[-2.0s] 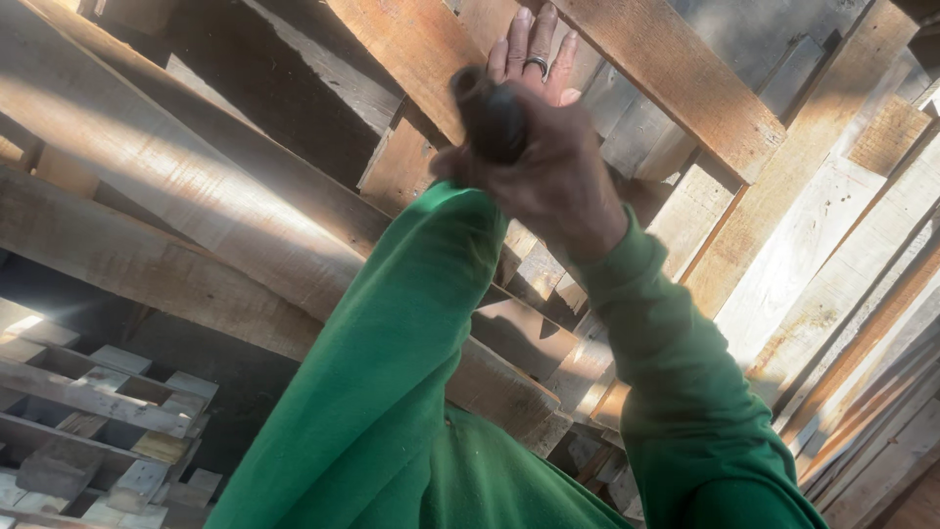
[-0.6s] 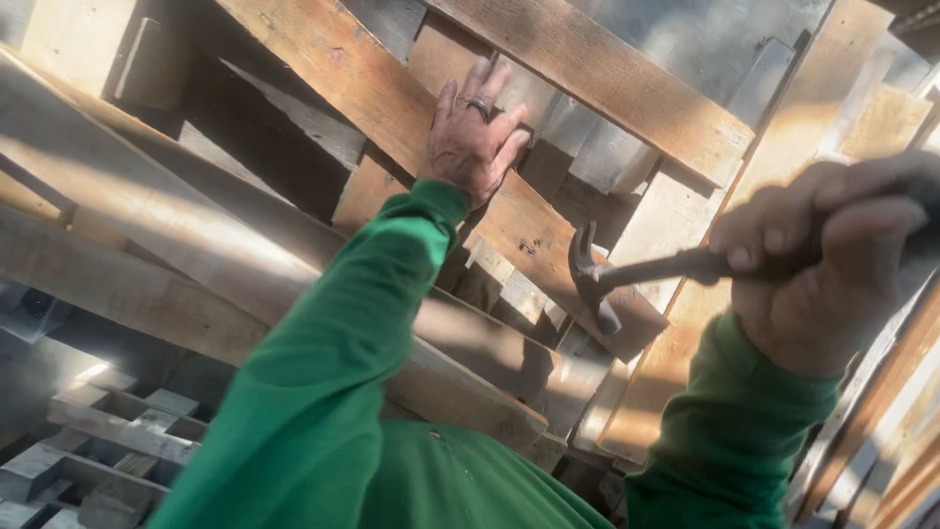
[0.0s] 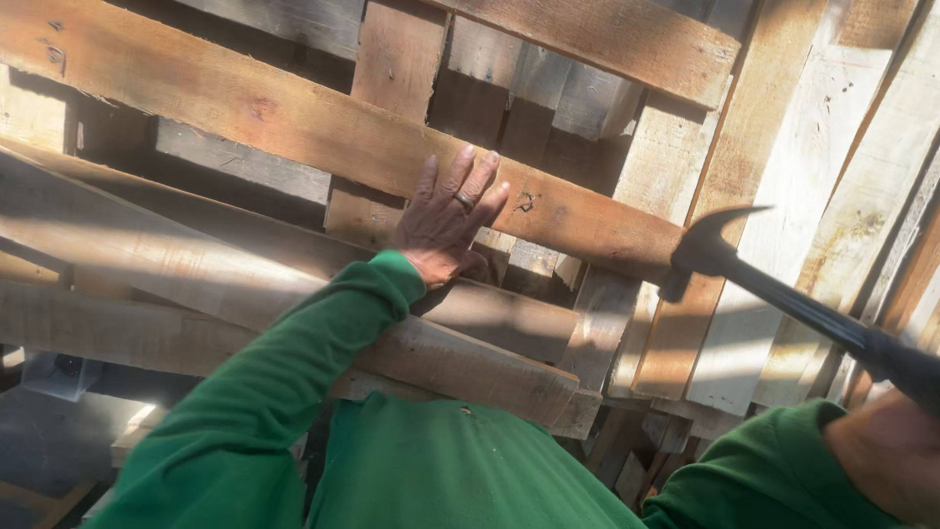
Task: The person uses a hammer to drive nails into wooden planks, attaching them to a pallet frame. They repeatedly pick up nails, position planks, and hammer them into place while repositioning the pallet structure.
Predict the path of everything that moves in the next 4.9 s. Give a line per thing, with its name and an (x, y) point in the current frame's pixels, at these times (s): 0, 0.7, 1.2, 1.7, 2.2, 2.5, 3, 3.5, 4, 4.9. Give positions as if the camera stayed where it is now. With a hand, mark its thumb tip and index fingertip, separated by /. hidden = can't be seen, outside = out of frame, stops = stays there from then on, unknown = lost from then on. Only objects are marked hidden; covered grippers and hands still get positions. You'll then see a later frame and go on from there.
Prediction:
claw hammer with black grip: (815, 316) (578, 190) (518, 102) (663, 135) (592, 103) (440, 110) (426, 83) (461, 69) (387, 24) (499, 270)
orange-brown wooden plank with knot: (331, 132) (324, 115) (324, 101) (340, 102) (342, 107) (332, 104) (327, 116) (320, 103) (319, 98) (342, 101)
left hand: (494, 247)/(501, 179) (478, 111)/(463, 98) (483, 108)/(471, 93) (494, 102)/(482, 88) (490, 100)/(479, 94) (482, 95)/(474, 61) (421, 90)/(401, 42) (420, 91)/(381, 37) (406, 101)/(400, 75) (423, 68)/(410, 42)
right hand: (877, 358)/(836, 328) (563, 125)/(589, 132) (446, 83)/(470, 68) (735, 7)/(727, 50) outside (403, 143)/(415, 116) (363, 113)/(356, 75) (368, 53)/(378, 48) (351, 41)/(381, 7) (427, 354)/(428, 356)

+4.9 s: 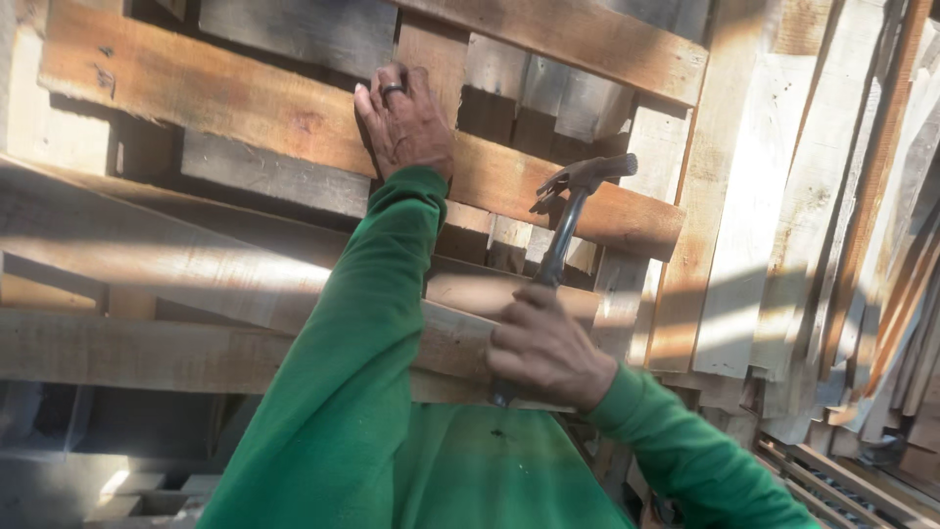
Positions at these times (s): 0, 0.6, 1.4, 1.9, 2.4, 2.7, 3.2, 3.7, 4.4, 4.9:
claw hammer with black grip: (552, 269) (750, 305) (562, 286) (551, 287) (547, 282) (748, 394) (546, 280) (556, 326) (577, 272) (599, 239)
orange-brown wooden plank with knot: (360, 135) (382, 141) (352, 125) (354, 131) (357, 117) (355, 129) (353, 128) (348, 131) (349, 141) (351, 139)
left hand: (435, 100)/(422, 77) (455, 100)/(438, 77) (507, 121)/(483, 145) (511, 120)/(484, 152) (515, 117)/(490, 148) (513, 118)/(491, 149) (512, 117)/(487, 150) stops
right hand: (492, 357)/(499, 357) (797, 334)/(829, 338) (541, 343)/(567, 320) (557, 317)/(531, 323) (566, 322)/(529, 332) (693, 408)/(639, 359) (550, 308)/(529, 321) (575, 362)/(593, 346) (585, 307)/(607, 304) (599, 280)/(631, 270)

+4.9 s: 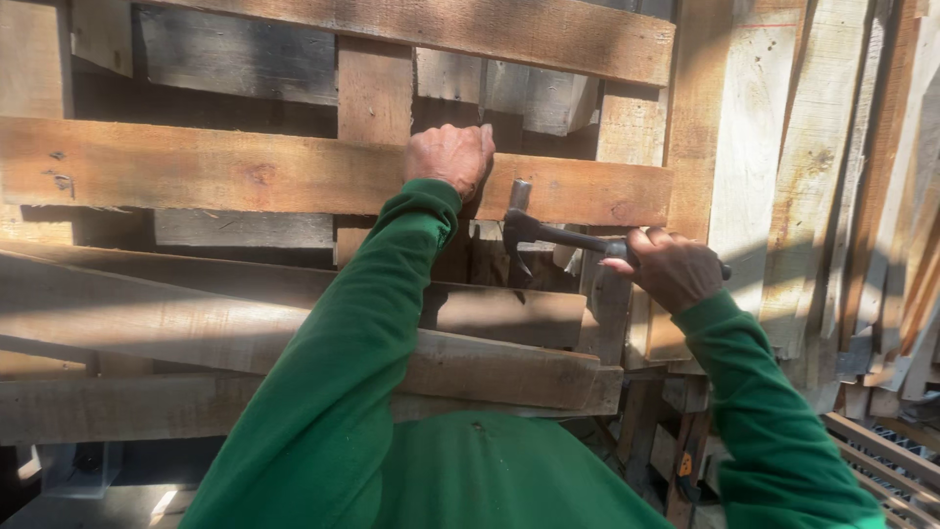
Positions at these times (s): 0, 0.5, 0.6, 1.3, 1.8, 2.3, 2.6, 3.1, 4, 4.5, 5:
claw hammer with black grip: (595, 244) (622, 292) (582, 223) (688, 212) (651, 264) (652, 423) (629, 469) (589, 441) (774, 362) (638, 234) (643, 210)
orange-brown wooden plank with knot: (338, 178) (329, 182) (322, 172) (345, 187) (363, 179) (378, 189) (391, 184) (402, 171) (426, 252) (423, 242) (410, 246)
left hand: (488, 134)/(469, 170) (483, 130)/(463, 168) (486, 128)/(468, 163) (485, 130)/(464, 166) (500, 125)/(474, 168) (517, 146)/(491, 149) (516, 142)/(493, 143) (523, 125)/(499, 134) (537, 256)/(519, 240) (566, 198)/(534, 206) (559, 193)/(535, 207)
right hand: (599, 286)/(630, 271) (614, 304)/(606, 299) (600, 252)/(622, 268) (657, 267)/(652, 270) (652, 312)/(631, 324) (653, 475)/(629, 460) (625, 517)/(600, 495) (552, 483)/(585, 444) (826, 349)/(812, 338) (633, 179)/(636, 183) (639, 133)/(654, 135)

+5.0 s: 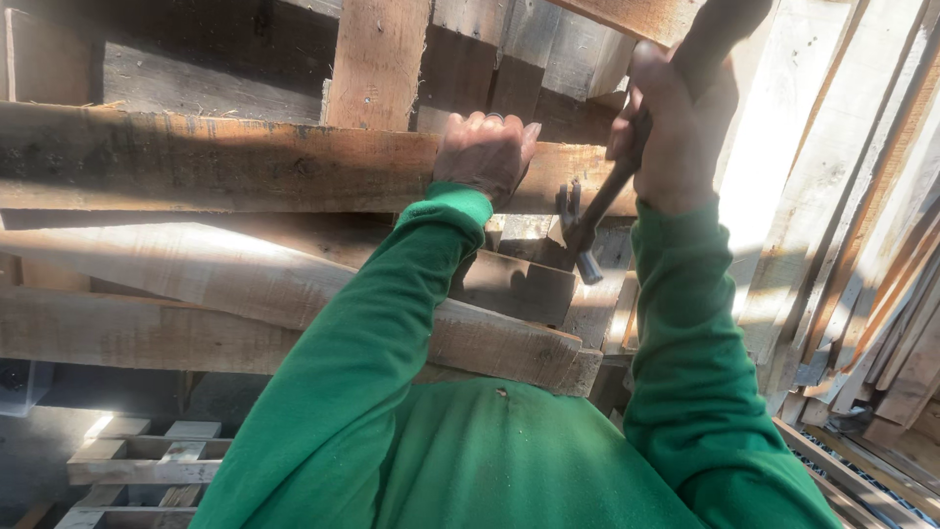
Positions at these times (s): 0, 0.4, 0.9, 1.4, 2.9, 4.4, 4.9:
claw hammer with black grip: (632, 154) (683, 140) (675, 139) (649, 117) (723, 342) (263, 258) (383, 269)
orange-brown wooden plank with knot: (345, 168) (362, 164) (362, 174) (352, 166) (412, 203) (175, 170) outside
left hand: (538, 132)/(507, 147) (542, 134)/(513, 148) (544, 127)/(518, 144) (544, 126)/(519, 142) (666, 83)/(664, 80) outside outside
right hand: (645, 44)/(663, 53) (759, 24)/(735, 52) (751, 42)/(736, 54) outside (798, 273)/(754, 292) (294, 312)/(317, 289) (445, 353)/(430, 326)

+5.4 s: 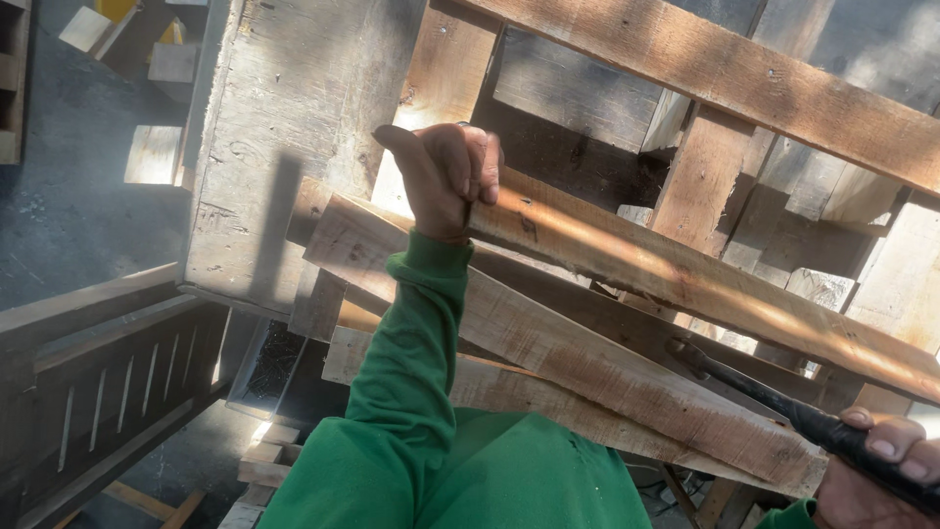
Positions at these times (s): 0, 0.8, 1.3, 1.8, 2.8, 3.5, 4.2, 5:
claw hammer with black grip: (801, 416) (799, 467) (791, 511) outside (859, 495) outside outside outside
orange-brown wooden plank with knot: (690, 282) (697, 288) (788, 135) (819, 78) (843, 245) (847, 262) (808, 253) (799, 253)
left hand: (394, 133)/(453, 188) (740, 325)/(762, 264) outside/(924, 85) outside outside (917, 293)/(927, 278) (913, 291)/(924, 274) (902, 285)/(911, 271)
right hand: (932, 498)/(908, 492) outside/(817, 513) outside outside outside outside (929, 438)/(929, 438) outside

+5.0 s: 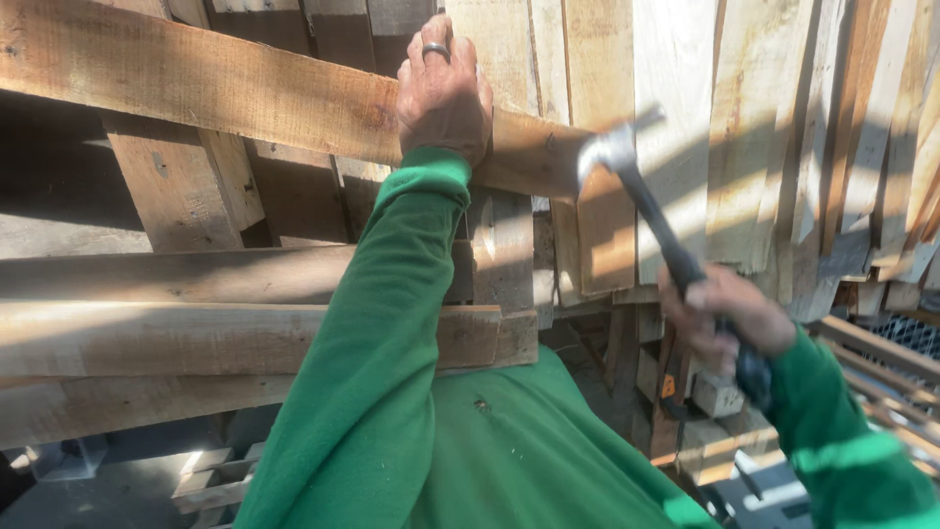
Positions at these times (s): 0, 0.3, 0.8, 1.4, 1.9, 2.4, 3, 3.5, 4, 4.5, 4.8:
claw hammer with black grip: (676, 257) (666, 243) (620, 199) (636, 197) (594, 238) (579, 248) (682, 155) (670, 121) (623, 243) (631, 214) (622, 231)
orange-brown wooden plank with knot: (272, 97) (287, 98) (273, 101) (286, 96) (287, 102) (274, 107) (275, 96) (274, 96) (278, 103) (271, 149) (289, 146)
left hand: (481, 71)/(466, 48) (473, 73)/(459, 49) (478, 74)/(459, 51) (486, 74)/(467, 51) (496, 83)/(481, 56) (495, 78)/(486, 19) (484, 68)/(467, 31) (482, 72)/(472, 29) (477, 68)/(434, 67) (476, 74)/(434, 68) (480, 66)/(436, 77)
right hand: (689, 291)/(662, 286) (644, 288)/(647, 273) (611, 255)/(617, 233) (626, 246)/(639, 220) (590, 285)/(615, 274) (558, 293)/(584, 287) (726, 177)/(747, 168) (739, 115)/(749, 94) (647, 302)/(658, 284) (662, 260)/(675, 249) (647, 284)/(665, 269)

